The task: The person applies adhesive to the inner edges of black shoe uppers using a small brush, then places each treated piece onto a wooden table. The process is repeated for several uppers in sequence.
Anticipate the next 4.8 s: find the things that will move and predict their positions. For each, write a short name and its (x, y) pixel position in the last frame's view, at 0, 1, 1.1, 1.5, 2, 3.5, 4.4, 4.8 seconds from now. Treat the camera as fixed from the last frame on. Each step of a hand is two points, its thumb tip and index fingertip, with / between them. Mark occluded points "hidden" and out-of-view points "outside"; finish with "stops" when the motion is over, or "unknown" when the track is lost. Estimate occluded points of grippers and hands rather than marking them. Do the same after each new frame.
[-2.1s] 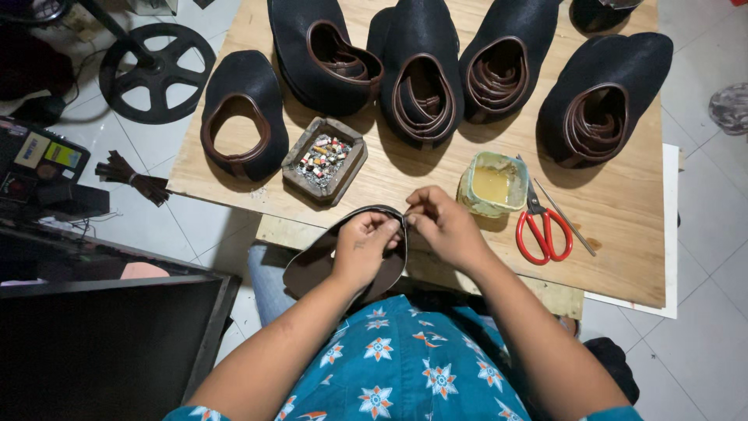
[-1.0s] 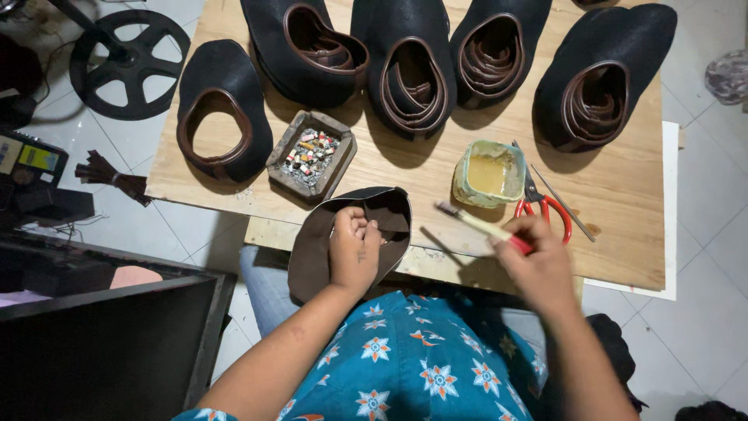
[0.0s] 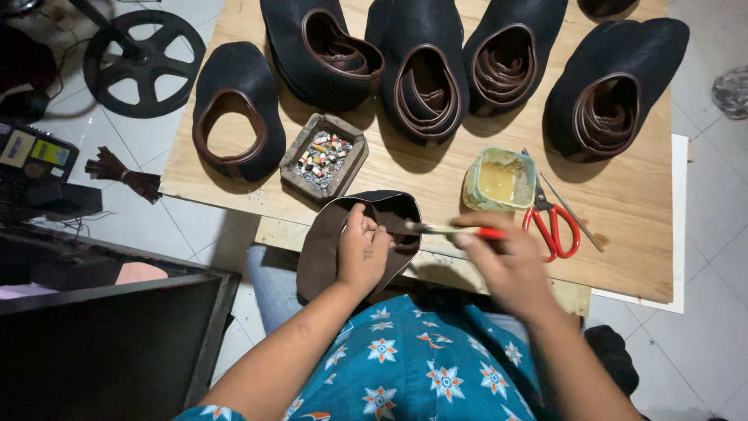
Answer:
small glue brush with red-tipped handle: (456, 230) (413, 219) (415, 223) (429, 231) (527, 181) (435, 238) (414, 225) (416, 235)
left hand: (384, 229)/(370, 203) (385, 231)/(376, 213) (384, 231)/(377, 214) (385, 234)/(380, 217) (381, 230)/(376, 226) (384, 231)/(378, 203) (383, 230)/(383, 213) (381, 230)/(382, 217)
right hand: (465, 241)/(463, 226) (414, 232)/(409, 217) (419, 234)/(414, 219) (434, 240)/(433, 227) (518, 193)/(523, 183) (435, 244)/(434, 235) (419, 237)/(416, 222) (419, 247)/(421, 232)

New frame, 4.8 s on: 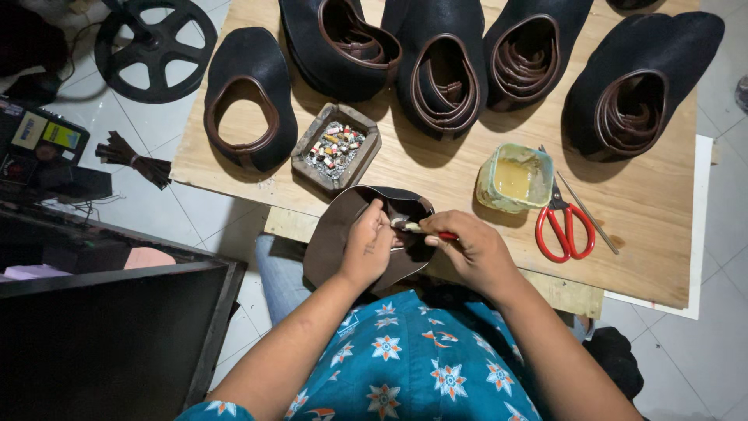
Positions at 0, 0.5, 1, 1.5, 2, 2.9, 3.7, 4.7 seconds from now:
black shoe upper with brown lining: (355, 240) (355, 239) (354, 240) (359, 237) (401, 144) (410, 141) (425, 161) (421, 166)
small glue brush with red-tipped handle: (425, 230) (444, 231) (458, 228) (445, 230) (507, 250) (533, 171) (438, 239) (424, 240)
left hand: (389, 224)/(390, 211) (391, 222)/(385, 200) (388, 220)/(381, 198) (396, 230)/(397, 204) (456, 321)/(448, 291) (372, 238)/(365, 202) (356, 235)/(354, 197) (360, 245)/(349, 205)
right hand: (428, 242)/(430, 228) (448, 241)/(448, 228) (469, 219)/(465, 218) (440, 234)/(444, 212) (487, 225)/(489, 221) (531, 168)/(538, 163) (449, 247)/(444, 232) (436, 243)/(432, 236)

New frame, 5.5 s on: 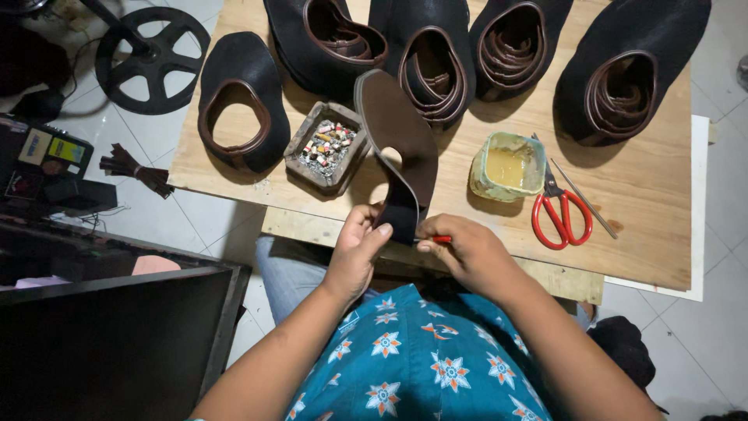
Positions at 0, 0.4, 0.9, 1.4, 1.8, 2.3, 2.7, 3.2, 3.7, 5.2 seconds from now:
black shoe upper with brown lining: (400, 158) (359, 190) (348, 199) (346, 241) (327, 222) (331, 224) (336, 226) (335, 221) (344, 217) (357, 191)
small glue brush with red-tipped handle: (435, 239) (425, 265) (424, 244) (426, 240) (430, 227) (426, 229) (461, 238) (421, 238) (468, 215) (446, 228)
left hand: (387, 226)/(386, 210) (404, 247)/(380, 226) (377, 249)/(379, 238) (403, 295)/(398, 291) (403, 222)/(390, 207) (389, 225)/(397, 187) (387, 231)/(399, 188) (386, 235)/(402, 189) (394, 235)/(407, 189) (404, 224)/(413, 222)
right hand: (421, 250)/(423, 237) (421, 278)/(419, 259) (422, 253)/(422, 241) (418, 248)/(421, 234) (426, 234)/(426, 221) (425, 242)/(427, 228) (450, 240)/(458, 231) (424, 247)/(424, 237) (468, 213)/(474, 204) (441, 238)/(443, 226)

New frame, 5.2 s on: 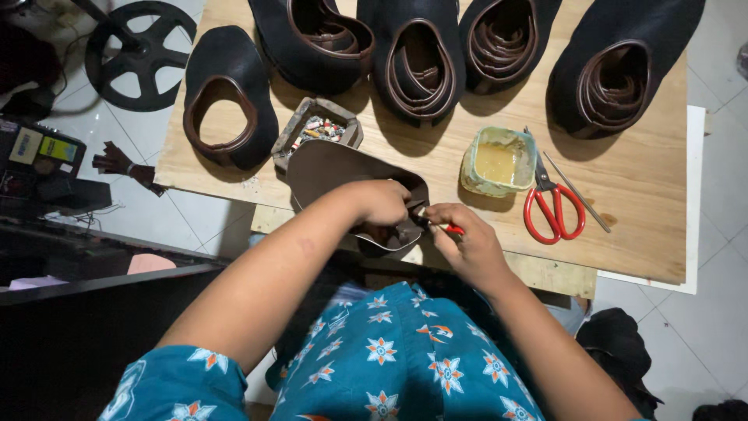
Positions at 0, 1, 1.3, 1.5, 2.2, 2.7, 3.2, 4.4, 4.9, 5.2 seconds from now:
black shoe upper with brown lining: (351, 187) (350, 192) (354, 195) (353, 197) (354, 214) (351, 215) (355, 227) (354, 253) stops
small glue brush with red-tipped handle: (439, 223) (438, 220) (447, 217) (446, 230) (449, 235) (441, 236) (437, 237) (496, 230) (423, 241) (463, 234)
left hand: (398, 219)/(408, 217) (402, 218)/(402, 219) (405, 218)/(404, 217) (408, 221)/(403, 221) (414, 234)/(407, 214) (406, 231)/(418, 217) (391, 243)/(404, 188) (389, 245)/(393, 231) (393, 259)/(399, 234) (392, 260)/(401, 236)
right hand: (435, 233)/(437, 221) (433, 228)/(435, 218) (441, 227)/(444, 216) (443, 233)/(447, 222) (443, 242)/(447, 235) (440, 242)/(437, 230) (441, 254)/(438, 244) (504, 231)/(504, 224) (430, 250)/(422, 234) (466, 237)/(460, 223)

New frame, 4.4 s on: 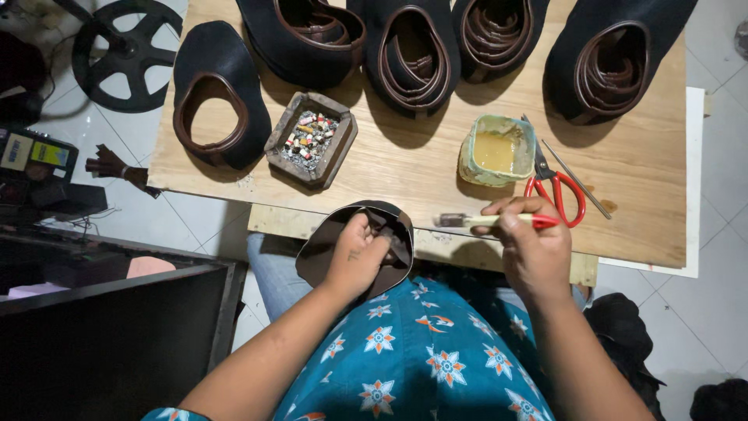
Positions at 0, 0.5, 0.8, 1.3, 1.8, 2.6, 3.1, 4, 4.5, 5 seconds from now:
black shoe upper with brown lining: (353, 248) (352, 247) (353, 247) (352, 246) (354, 248) (366, 250) (492, 140) outside outside outside
small glue brush with red-tipped handle: (496, 220) (422, 233) (463, 226) (429, 229) (484, 217) (488, 216) stops
left hand: (388, 238)/(392, 225) (393, 253)/(398, 228) (392, 254)/(401, 229) (391, 254)/(400, 226) (388, 254)/(382, 232) (372, 252)/(370, 239) (375, 200)/(381, 198) (382, 220)/(375, 214) (376, 230)/(371, 222) (396, 202)/(385, 207)
right hand: (504, 221)/(503, 214) (429, 243)/(421, 227) (466, 229)/(459, 215) (436, 231)/(432, 223) (503, 215)/(528, 202) (431, 223)/(410, 220) unknown

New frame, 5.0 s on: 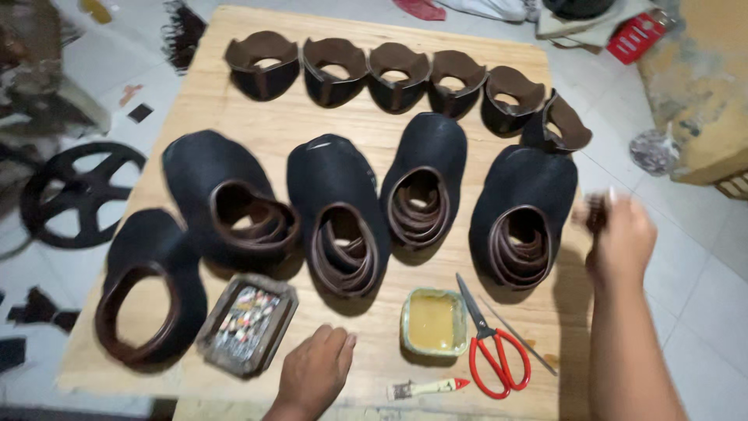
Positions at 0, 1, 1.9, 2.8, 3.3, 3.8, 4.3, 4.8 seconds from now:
small glue brush with red-tipped handle: (428, 387) (428, 387) (428, 387) (428, 387) (428, 387) (428, 387) (437, 362) (482, 321)
black shoe upper with brown lining: hidden hidden (82, 377) (329, 391) (313, 392) (319, 377) (329, 369) (329, 367)
left hand: (352, 342)/(341, 347) (172, 320)/(142, 331) (192, 365)/(181, 355) (166, 417)/(171, 401) (364, 341)/(371, 347) (354, 339)/(350, 335) (360, 331)/(352, 315) (359, 329)/(356, 318)
right hand: (611, 192)/(597, 195) (485, 338)/(479, 350) (472, 345)/(465, 347) (399, 342)/(398, 338) (374, 338)/(375, 338) (380, 313)/(385, 305) (464, 357)/(468, 342) (496, 314)/(497, 300)

